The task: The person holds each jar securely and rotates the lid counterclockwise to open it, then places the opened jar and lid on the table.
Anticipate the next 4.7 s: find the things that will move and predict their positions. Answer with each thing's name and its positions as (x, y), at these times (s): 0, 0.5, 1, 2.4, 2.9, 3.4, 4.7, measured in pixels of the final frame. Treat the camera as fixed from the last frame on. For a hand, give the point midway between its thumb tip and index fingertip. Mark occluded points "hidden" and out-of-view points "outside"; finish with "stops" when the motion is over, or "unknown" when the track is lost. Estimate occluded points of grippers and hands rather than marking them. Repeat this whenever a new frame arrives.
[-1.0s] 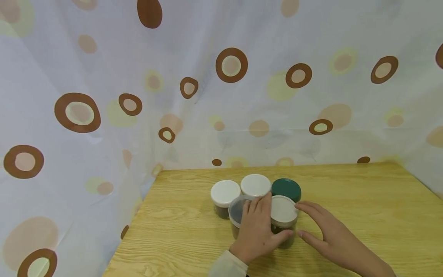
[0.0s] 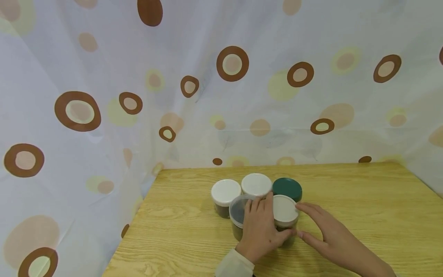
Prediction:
small clear jar with dark contents: (284, 230) (284, 229) (287, 230) (248, 219) (260, 230) (260, 230) (257, 224)
beige screw lid: (284, 209) (285, 209) (289, 209) (250, 196) (272, 214) (275, 219) (276, 214)
left hand: (287, 206) (287, 207) (292, 206) (258, 194) (275, 211) (278, 212) (268, 216)
right hand: (297, 216) (299, 213) (309, 209) (300, 205) (278, 204) (269, 211) (272, 201)

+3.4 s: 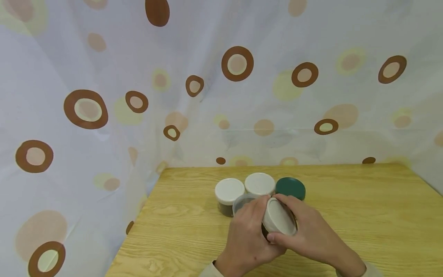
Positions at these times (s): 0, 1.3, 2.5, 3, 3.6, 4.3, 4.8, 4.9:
left hand: (282, 211) (271, 215) (270, 219) (268, 218) (267, 218) stops
right hand: (273, 210) (276, 200) (271, 207) (271, 207) (278, 204) (274, 207) (272, 210) (272, 210)

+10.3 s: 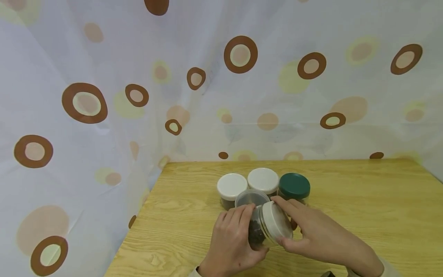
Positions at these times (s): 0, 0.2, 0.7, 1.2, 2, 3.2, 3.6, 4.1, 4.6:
right hand: (276, 212) (276, 212) (275, 211) (281, 203) (274, 214) (277, 203) (276, 206) (268, 212) (268, 214)

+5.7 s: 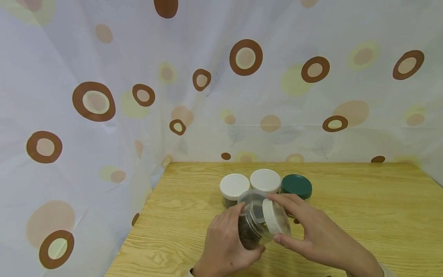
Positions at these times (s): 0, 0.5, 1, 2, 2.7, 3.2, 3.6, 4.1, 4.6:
small clear jar with dark contents: (251, 226) (240, 214) (207, 193) (198, 189) stops
beige screw lid: (277, 220) (282, 218) (294, 216) (302, 218) (302, 219) (301, 220) (303, 220) (314, 217) (340, 210)
left hand: (258, 221) (245, 209) (217, 188) (204, 182) (205, 184) (204, 184) (202, 186) (200, 180) (220, 187)
right hand: (271, 211) (276, 210) (289, 209) (297, 209) (298, 211) (297, 212) (299, 211) (310, 208) (333, 202)

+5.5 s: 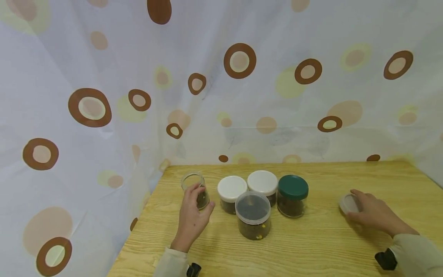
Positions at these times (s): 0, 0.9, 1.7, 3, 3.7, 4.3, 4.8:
beige screw lid: (351, 205) (355, 204) (356, 204) (360, 205) stops
left hand: (216, 192) (217, 196) (221, 200) (247, 200) (265, 205) stops
right hand: (348, 199) (353, 203) (353, 202) (316, 199) (297, 217) (290, 222) (291, 223)

